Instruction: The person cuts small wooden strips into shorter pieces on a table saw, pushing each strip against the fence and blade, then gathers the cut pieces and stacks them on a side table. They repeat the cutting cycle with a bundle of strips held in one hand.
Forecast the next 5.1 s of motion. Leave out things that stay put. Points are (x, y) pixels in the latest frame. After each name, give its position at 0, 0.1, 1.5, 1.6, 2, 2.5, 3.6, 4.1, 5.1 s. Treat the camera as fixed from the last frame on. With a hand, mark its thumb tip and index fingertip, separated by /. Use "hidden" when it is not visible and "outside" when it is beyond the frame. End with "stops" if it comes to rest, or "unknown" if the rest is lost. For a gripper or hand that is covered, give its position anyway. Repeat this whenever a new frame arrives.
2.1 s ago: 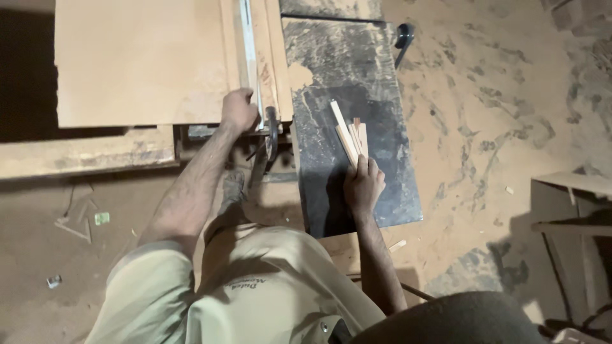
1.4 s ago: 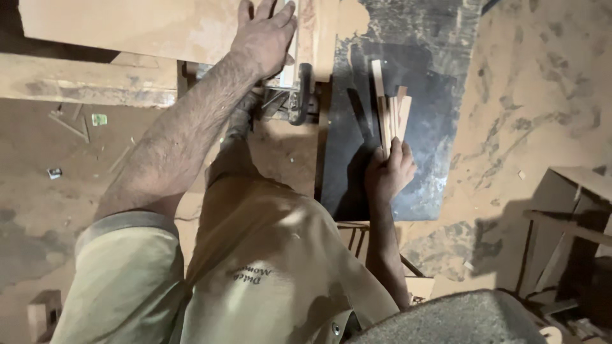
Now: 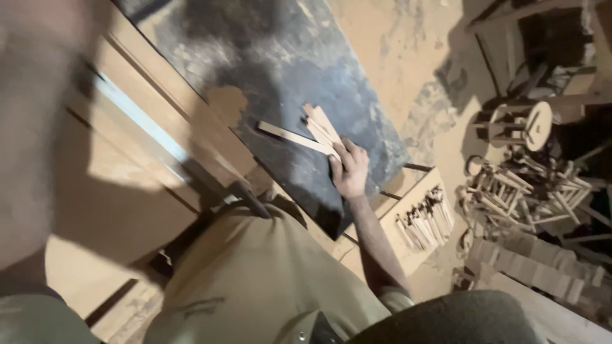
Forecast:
bundle of wooden strips: (325, 132) (324, 130) (313, 113) (312, 112) (317, 114) (322, 128) (343, 115) (339, 105) (345, 114)
thin wooden strip: (295, 139) (295, 138) (177, 136) (183, 137) (156, 96) hidden hidden hidden hidden
thin wooden strip: hidden hidden hidden hidden hidden (318, 138) (319, 137) (182, 132) (124, 70)
right hand: (333, 157)/(336, 145) (333, 154)/(337, 142) (319, 133)/(326, 119) (321, 135)/(325, 122) (328, 140)/(333, 125) (332, 149)/(337, 134) (346, 140)/(354, 125) (345, 127)/(348, 116) (353, 138)/(358, 126)

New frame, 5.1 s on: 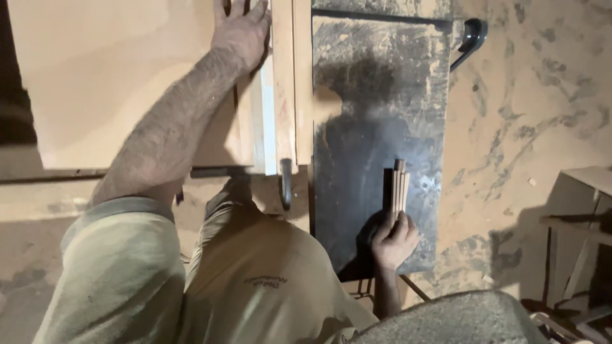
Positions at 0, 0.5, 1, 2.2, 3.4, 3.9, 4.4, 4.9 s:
bundle of wooden strips: (399, 193) (396, 201) (357, 186) (360, 195) (359, 201) (359, 218) (361, 211) (345, 185)
thin wooden strip: hidden hidden (361, 172) (260, 111) (269, 80) hidden hidden hidden
left hand: (266, 47)/(265, 11) outside (331, 187)/(342, 170) (263, 104)/(257, 109) (270, 94)/(268, 57) unknown
right hand: (390, 218)/(402, 211) (385, 228)/(399, 219) (336, 211)/(355, 197) (354, 217)/(368, 209) (355, 229)/(375, 219) (354, 244)/(369, 234) (345, 236)/(364, 224) (319, 220)/(344, 196)

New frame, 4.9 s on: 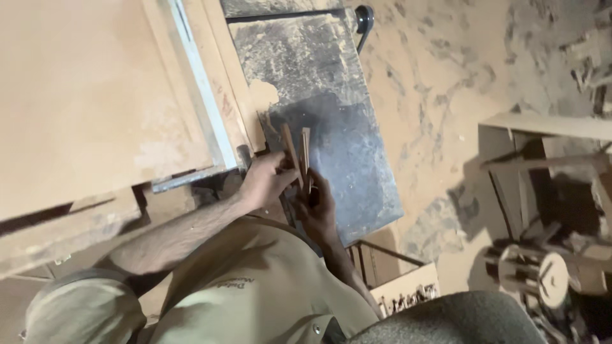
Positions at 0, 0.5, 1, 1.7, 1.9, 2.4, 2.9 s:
bundle of wooden strips: (306, 160) (287, 180) (325, 172) (331, 179) (331, 179) (331, 190) (333, 188)
thin wooden strip: (294, 158) (278, 180) (216, 114) (222, 128) (217, 117) hidden hidden
left hand: (298, 171)/(296, 162) (291, 200)/(292, 192) (222, 114)/(207, 94) (223, 135)/(213, 107) (219, 122)/(209, 93) unknown
right hand: (294, 198)/(308, 169) (289, 225)/(300, 198) (324, 193)/(330, 179) (327, 201)/(336, 188) (329, 204)/(336, 190) (329, 214)/(338, 200) (328, 210)/(336, 203)

